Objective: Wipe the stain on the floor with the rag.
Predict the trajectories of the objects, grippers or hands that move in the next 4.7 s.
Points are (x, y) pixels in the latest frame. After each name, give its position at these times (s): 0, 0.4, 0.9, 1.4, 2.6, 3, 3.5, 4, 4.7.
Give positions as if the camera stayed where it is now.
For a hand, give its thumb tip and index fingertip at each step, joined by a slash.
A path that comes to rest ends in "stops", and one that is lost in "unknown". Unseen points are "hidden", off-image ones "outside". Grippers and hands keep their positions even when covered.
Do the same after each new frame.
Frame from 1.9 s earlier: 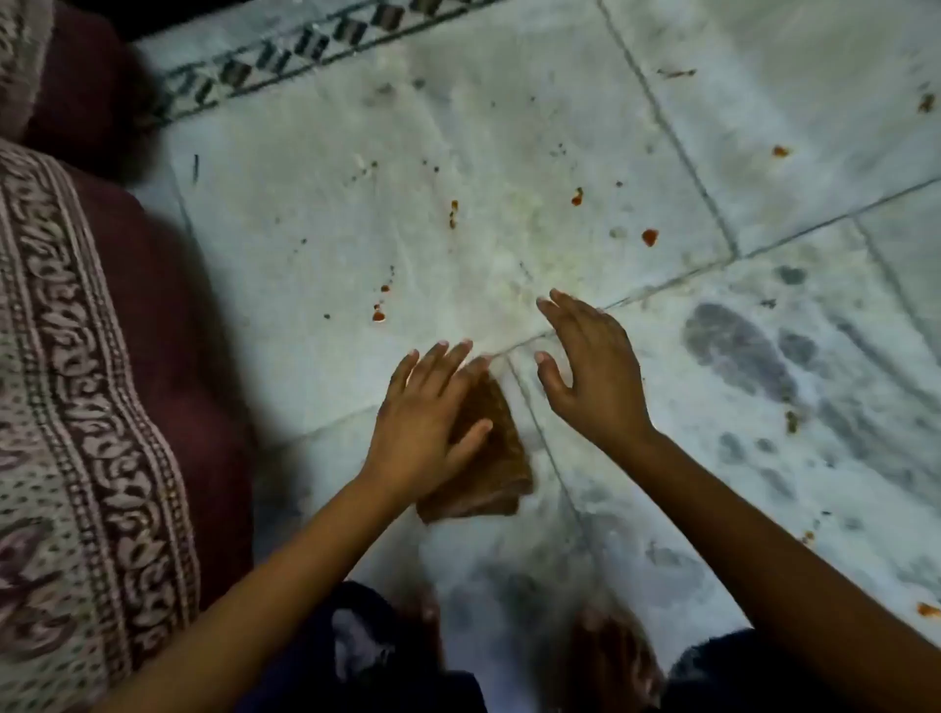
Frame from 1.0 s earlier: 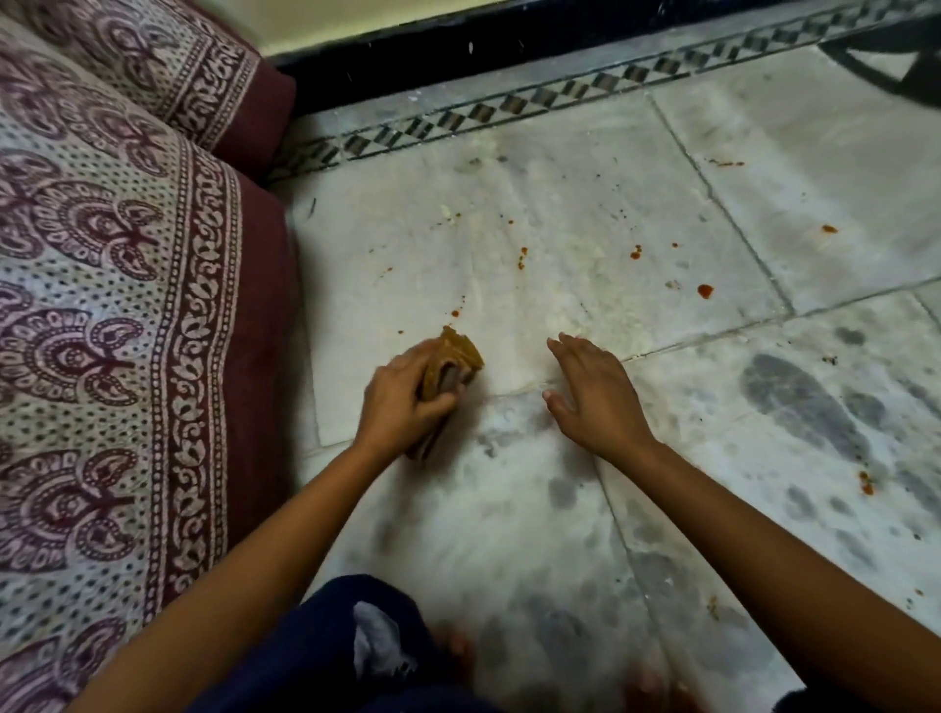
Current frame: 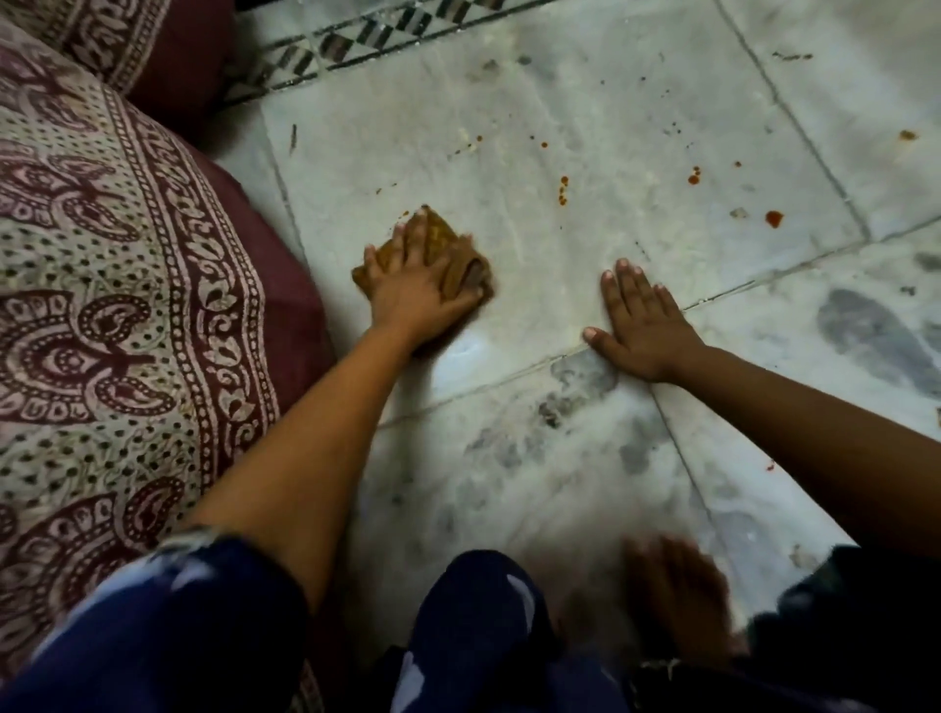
brown folded rag: (429, 268) (450, 323) (464, 314) (467, 316) (397, 227) (469, 151) (509, 114) (561, 120) (552, 232)
left hand: (479, 292)/(464, 238) (488, 365)/(485, 304) (492, 359)/(496, 304) (506, 366)/(490, 303) (430, 266)/(410, 208) (509, 194)/(494, 142) (545, 157)/(529, 110) (594, 163)/(579, 115) (547, 290)/(564, 237)
right hand: (585, 328)/(607, 271) (590, 326)/(610, 271) (596, 284)/(624, 239) (599, 271)/(617, 225) (595, 270)/(615, 222) (607, 245)/(631, 200) (613, 247)/(633, 202) (616, 245)/(635, 204) (631, 265)/(653, 224)

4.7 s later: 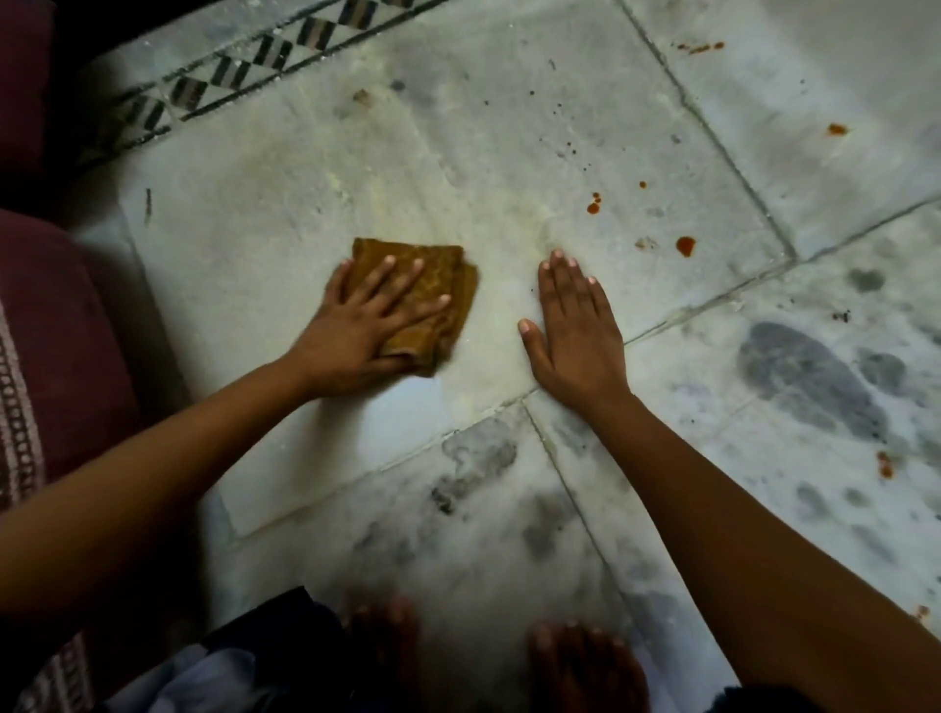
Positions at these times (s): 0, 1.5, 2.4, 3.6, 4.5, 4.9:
brown folded rag: (415, 301) (525, 177) (592, 86) (573, 246) (649, 216) (649, 170)
left hand: (427, 360)/(446, 293) (542, 230)/(560, 172) (624, 138)/(622, 77) (569, 313)/(592, 246) (691, 253)/(707, 180) (690, 203)/(715, 139)
right hand: (526, 316)/(550, 263) (576, 287)/(616, 239) (582, 286)/(628, 230) (662, 302)/(730, 264) (682, 301)/(752, 269) (687, 300)/(755, 269)

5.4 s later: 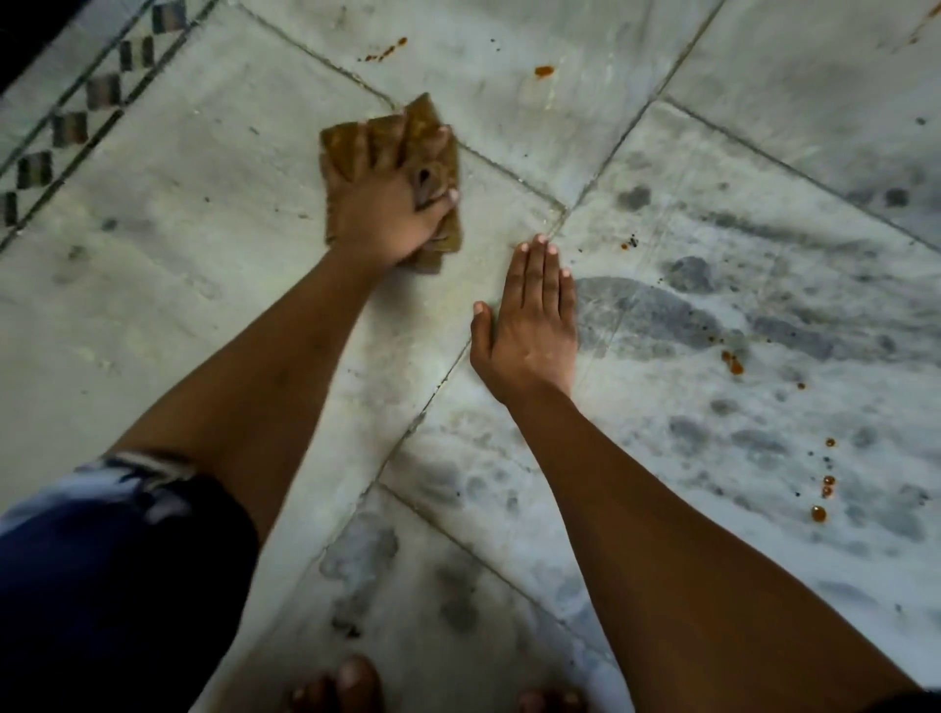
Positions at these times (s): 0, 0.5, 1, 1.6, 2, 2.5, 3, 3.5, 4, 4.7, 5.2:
brown folded rag: (394, 181) (317, 196) (256, 309) (245, 244) (240, 354) (339, 300) (347, 80) outside (390, 36) (408, 67) (438, 69)
left hand: (456, 193)/(441, 125) (378, 200)/(334, 147) (307, 320)/(270, 263) (300, 254)/(250, 202) (286, 358)/(242, 303) (345, 272)/(333, 225) (393, 14)/outside outside outside (437, 77)/(429, 19) (477, 84)/(461, 27)
right hand: (486, 297)/(531, 239) (484, 324)/(529, 260) (484, 324)/(528, 258) (485, 324)/(529, 259) (491, 322)/(530, 262) (544, 286)/(583, 210) (674, 158)/(715, 83) (562, 101)/(602, 49) (562, 107)/(607, 66) stops

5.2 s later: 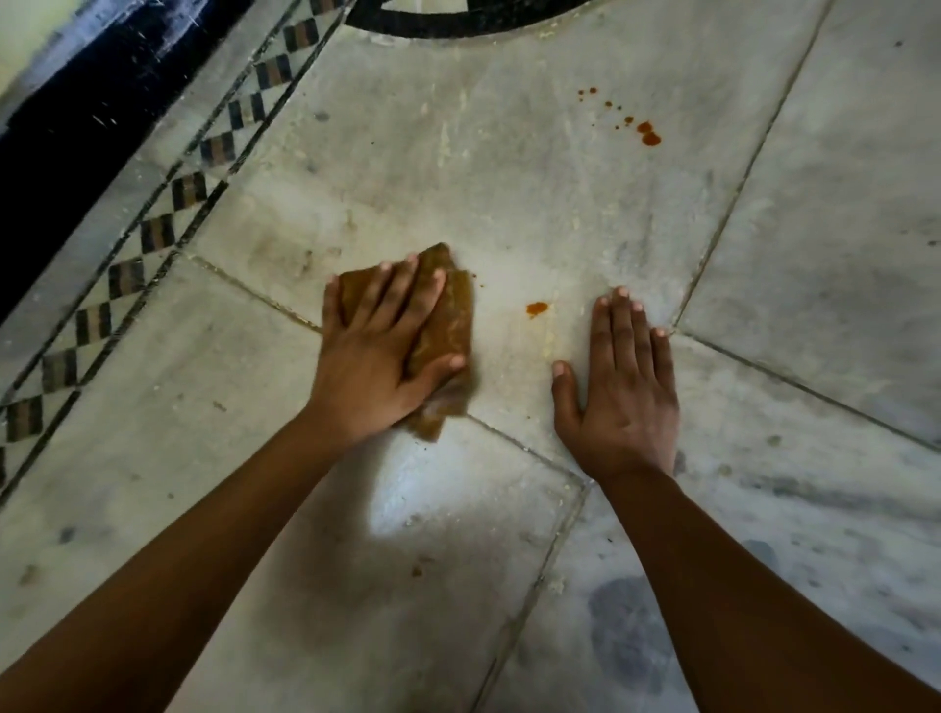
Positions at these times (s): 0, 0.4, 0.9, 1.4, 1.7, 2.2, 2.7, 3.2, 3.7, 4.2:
brown folded rag: (415, 331) (480, 279) (509, 319) (491, 351) (401, 211) (375, 183) (484, 155) (559, 138) (571, 135) (591, 108)
left hand: (461, 352)/(435, 271) (521, 283)/(510, 213) (534, 339)/(555, 284) (520, 379)/(538, 313) (439, 184)/(429, 137) (411, 164)/(382, 117) (524, 150)/(509, 89) (610, 137)/(605, 75) (619, 141)/(623, 80) (638, 115)/(641, 54)
right hand: (562, 358)/(611, 293) (563, 358)/(610, 294) (571, 358)/(628, 299) (586, 355)/(631, 292) (660, 251)/(718, 209) (652, 243)/(719, 192) (652, 240)/(719, 197) stops

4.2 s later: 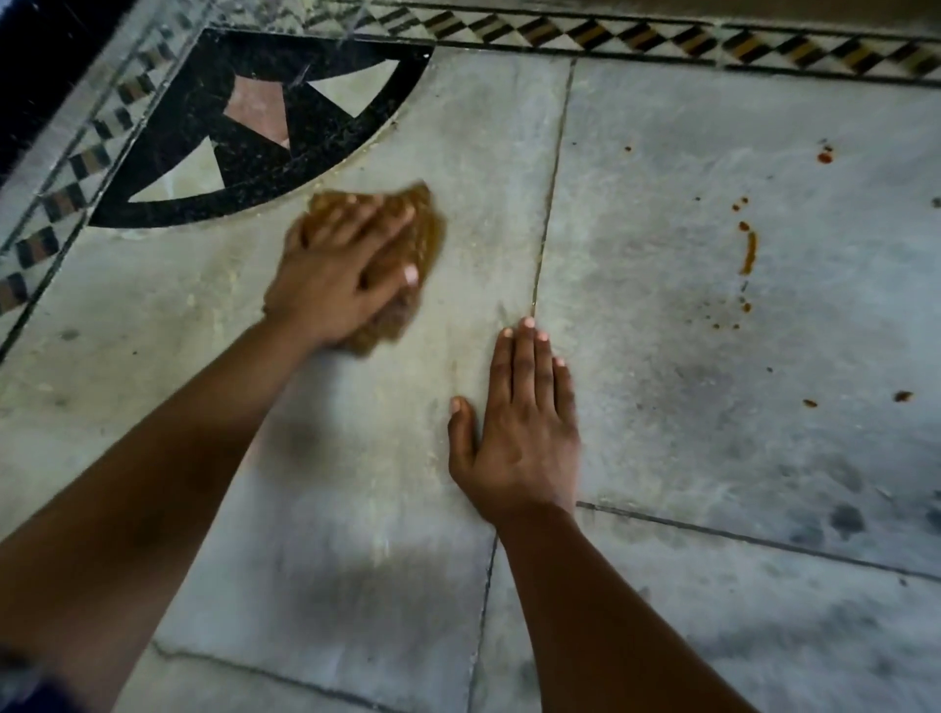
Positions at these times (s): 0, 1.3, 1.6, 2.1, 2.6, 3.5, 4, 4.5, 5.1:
brown folded rag: (368, 265) (364, 268) (273, 258) (248, 321) (345, 586) hidden hidden hidden hidden
left hand: (412, 265)/(403, 202) (442, 277)/(419, 221) (320, 251)/(301, 204) (292, 314)/(287, 266) (363, 571)/(375, 515) unknown
right hand: (463, 394)/(515, 331) (461, 395)/(516, 326) (460, 396)/(516, 324) (463, 395)/(515, 326) (474, 506)/(509, 413) unknown

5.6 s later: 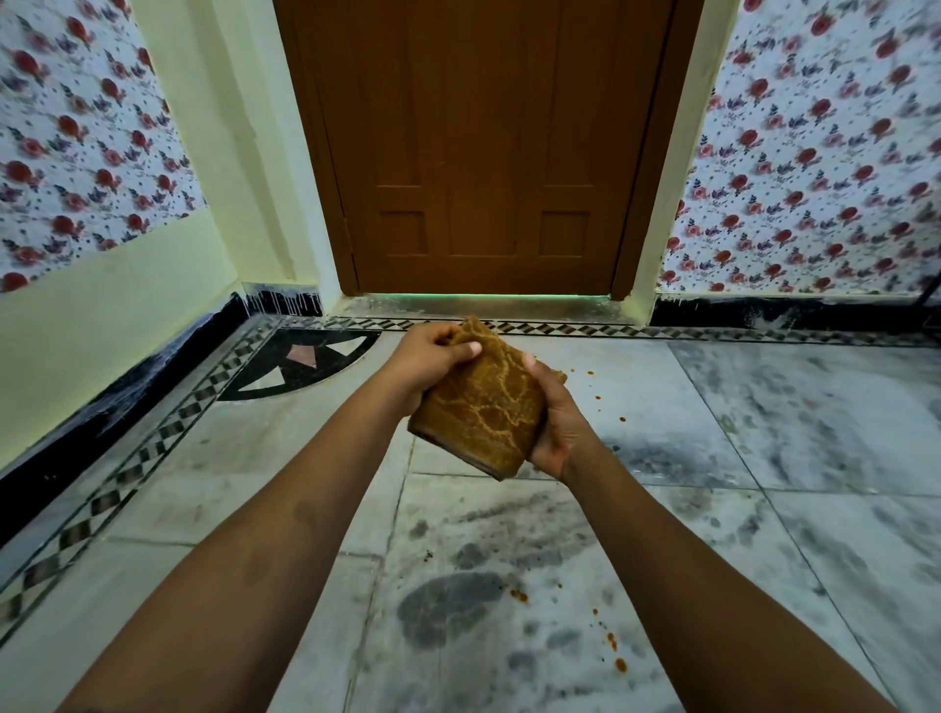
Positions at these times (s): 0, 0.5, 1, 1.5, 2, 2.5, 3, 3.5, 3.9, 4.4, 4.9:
brown folded rag: (481, 403) (493, 477) (406, 480) (452, 410) (461, 336) (464, 363) (469, 365) (491, 368) (484, 361) (505, 356) (493, 370)
left hand: (481, 342)/(478, 334) (506, 446)/(488, 459) (408, 457)/(395, 447) (451, 401)/(452, 382) (464, 338)/(462, 321) (494, 363)/(479, 345) (500, 362)/(486, 346) (520, 367)/(509, 350) (504, 365)/(494, 347) (526, 361)/(520, 345) (517, 378)/(508, 358)
right hand: (519, 358)/(492, 367) (519, 427)/(527, 444) (535, 482)/(539, 497) (553, 422)/(575, 407) (544, 425)/(566, 420) (545, 433)/(567, 422) (544, 429)/(568, 414) stops

